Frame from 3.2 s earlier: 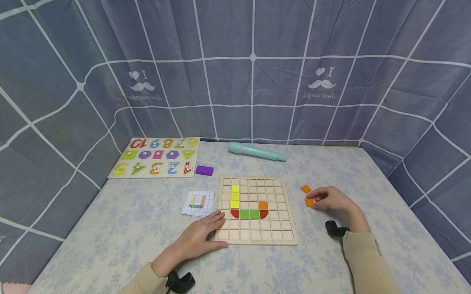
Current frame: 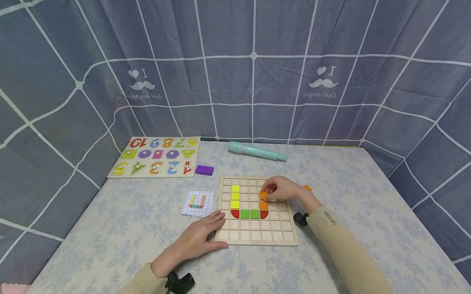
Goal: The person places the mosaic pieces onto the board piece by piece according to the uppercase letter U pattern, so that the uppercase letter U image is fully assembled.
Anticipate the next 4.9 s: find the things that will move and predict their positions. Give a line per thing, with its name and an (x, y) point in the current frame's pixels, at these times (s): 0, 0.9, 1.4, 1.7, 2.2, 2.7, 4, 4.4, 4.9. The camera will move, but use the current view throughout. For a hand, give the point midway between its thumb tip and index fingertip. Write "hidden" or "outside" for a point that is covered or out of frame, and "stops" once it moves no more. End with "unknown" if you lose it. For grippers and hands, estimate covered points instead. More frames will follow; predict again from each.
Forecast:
right hand: (260, 197) (260, 197) (268, 183) (282, 175) (294, 177) (299, 179) (302, 187) stops

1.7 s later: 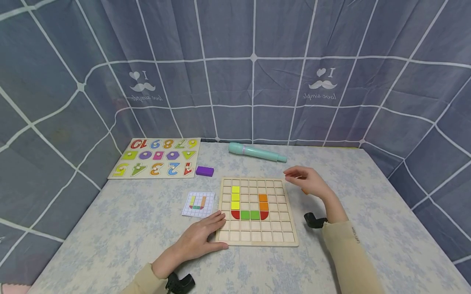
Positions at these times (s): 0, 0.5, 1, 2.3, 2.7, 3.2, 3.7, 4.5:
orange square mosaic tile: (307, 190) (307, 190) (307, 190) (306, 190) (306, 189) (306, 189) (297, 184) (272, 185)
right hand: (282, 176) (294, 178) (299, 180) (302, 188) (302, 188) (302, 186) (292, 181) (266, 183)

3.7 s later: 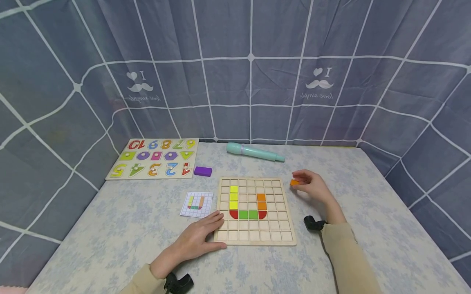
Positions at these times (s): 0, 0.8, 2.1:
orange square mosaic tile: (295, 183) (270, 184) (261, 190)
right hand: (290, 180) (264, 182) (255, 188)

